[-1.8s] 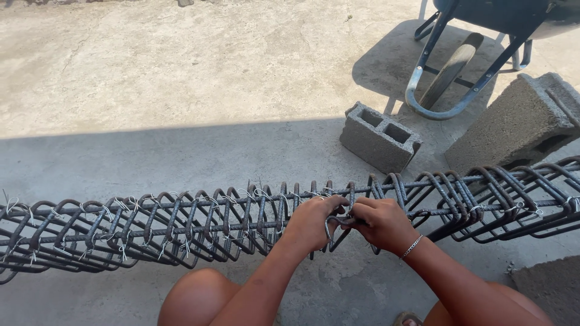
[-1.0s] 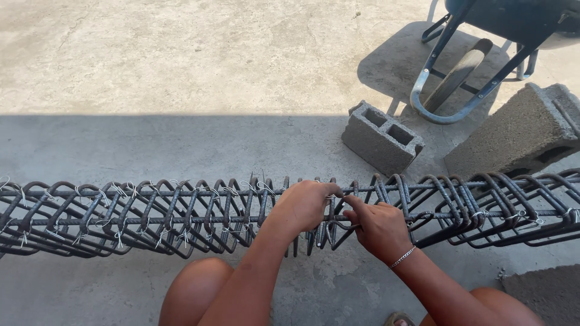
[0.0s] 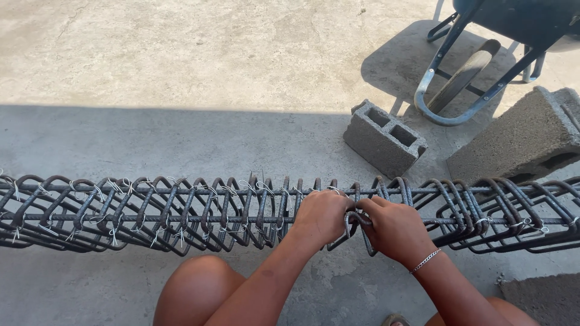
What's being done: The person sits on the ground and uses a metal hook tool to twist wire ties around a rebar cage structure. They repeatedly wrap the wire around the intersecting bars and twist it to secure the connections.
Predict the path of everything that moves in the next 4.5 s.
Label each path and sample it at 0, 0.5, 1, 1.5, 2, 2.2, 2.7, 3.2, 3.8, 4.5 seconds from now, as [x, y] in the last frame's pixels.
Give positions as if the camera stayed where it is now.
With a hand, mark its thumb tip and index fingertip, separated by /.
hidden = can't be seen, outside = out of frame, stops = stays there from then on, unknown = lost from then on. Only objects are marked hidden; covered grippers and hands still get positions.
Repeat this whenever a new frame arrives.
metal hook tool: [364, 222] [428, 191] [362, 226] [364, 233] [367, 240] [422, 218] [412, 217] [410, 215] [382, 224] [446, 168]
thin silver wire tie: hidden hidden hidden [356, 218] [357, 204] [357, 212] [382, 209] [377, 206] [353, 148] [339, 174]
left hand: [343, 215]/[347, 211] [345, 213]/[350, 207] [344, 220]/[354, 212] [356, 218]/[355, 218] [345, 182]/[360, 181] [352, 184]/[368, 183] [376, 216]/[380, 208] [370, 207]/[371, 207] [355, 180]/[357, 172] [325, 176]/[325, 177]
right hand: [364, 219]/[357, 209] [419, 196]/[411, 189] [361, 221]/[359, 216] [360, 227]/[365, 228] [354, 246]/[362, 233] [394, 221]/[394, 215] [391, 213]/[389, 206] [387, 213]/[389, 201] [397, 263]/[384, 249] [462, 202]/[453, 173]

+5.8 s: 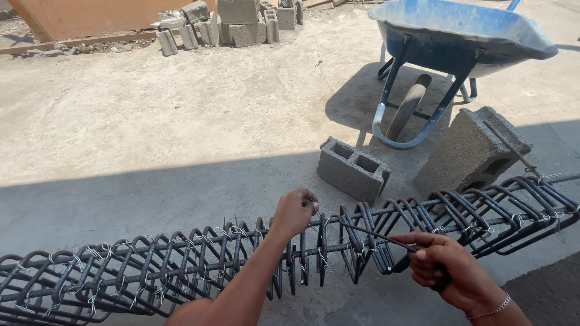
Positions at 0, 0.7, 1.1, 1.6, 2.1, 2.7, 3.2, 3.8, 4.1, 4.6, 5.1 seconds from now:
metal hook tool: [390, 240] [353, 268] [355, 262] [361, 226] [378, 232] [410, 218] [405, 218] [398, 215] [400, 222] [394, 222] [406, 214]
thin silver wire tie: [316, 214] [323, 216] [328, 218] [330, 220] [323, 220] [325, 221] [326, 220] [332, 228] [322, 225] stops
left hand: [312, 205]/[316, 205] [320, 226]/[343, 201] [318, 206]/[350, 184] [315, 238]/[322, 227] [308, 223]/[313, 218] [323, 214]/[333, 215] [320, 221]/[335, 210] [317, 250]/[326, 246] [314, 267]/[321, 252] [330, 270]/[328, 247] [353, 265]/[337, 247]
right hand: [418, 253]/[393, 237] [367, 303]/[353, 272] [369, 297]/[356, 266] [391, 256]/[371, 230] [405, 261]/[385, 236] [433, 250]/[422, 221] [424, 250]/[413, 223] [425, 243]/[413, 217] [425, 249]/[415, 222] [416, 250]/[404, 224] [422, 245]/[412, 223]

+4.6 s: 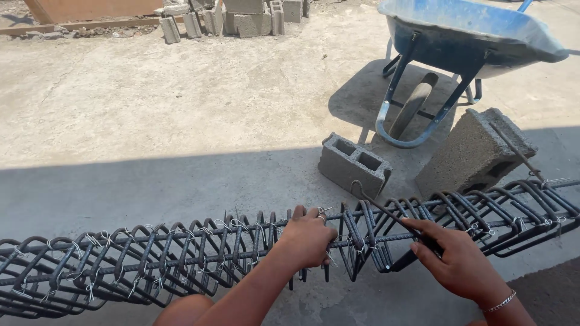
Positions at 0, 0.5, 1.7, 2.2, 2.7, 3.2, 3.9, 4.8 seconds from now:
metal hook tool: [395, 218] [408, 211] [389, 318] [374, 312] [375, 312] [359, 294] [350, 291] [355, 292]
left hand: [328, 263]/[327, 241] [351, 260]/[336, 241] [390, 316]/[391, 297] [379, 310]/[381, 294] [377, 303]/[378, 298] [361, 295]/[368, 293] [351, 293]/[359, 287] [356, 299]/[365, 293]

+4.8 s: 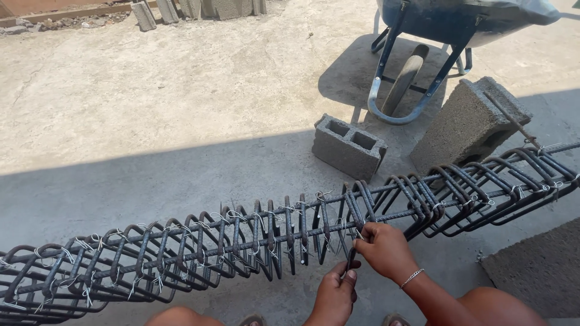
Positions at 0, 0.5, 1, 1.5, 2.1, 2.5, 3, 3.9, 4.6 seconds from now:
metal hook tool: [350, 267] [370, 279] [404, 288] [407, 275] [451, 256] [443, 258] [427, 237] [423, 224] [404, 239]
thin silver wire tie: [357, 234] [364, 236] [368, 226] [366, 230] [368, 228] [368, 228] [363, 225] hidden [361, 224]
left hand: [351, 273]/[360, 267] [377, 288]/[385, 288] [360, 242]/[361, 236] [354, 234]/[355, 232] [341, 238]/[343, 232] [342, 244]/[343, 239] [346, 237]/[346, 230] [359, 211]/[356, 213] [351, 234]/[353, 234]
right hand: [359, 243]/[369, 248] [366, 253]/[361, 249] [374, 248]/[368, 253] [376, 249]/[371, 250] [390, 240]/[385, 250] [385, 240]/[379, 250] [389, 221]/[386, 216] [395, 200]/[392, 197] [376, 225]/[367, 211]

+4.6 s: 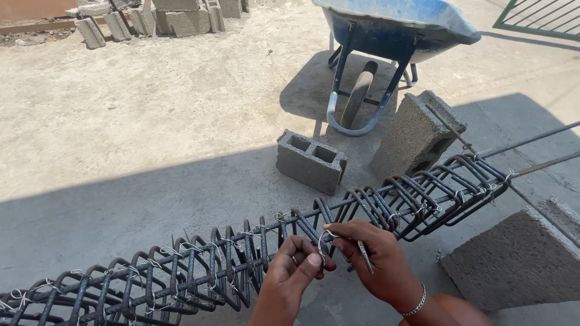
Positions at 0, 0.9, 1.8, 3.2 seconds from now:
metal hook tool: [364, 256] [356, 282] [378, 284] [371, 322]
thin silver wire tie: [324, 243] [321, 265] [339, 277] [333, 305]
left hand: [314, 255]/[316, 255] [308, 260]/[317, 265] [309, 290]/[333, 274] [313, 288]/[328, 280]
right hand: [338, 244]/[328, 230] [326, 266]/[329, 275] [353, 273]/[336, 279] [341, 317]/[340, 325]

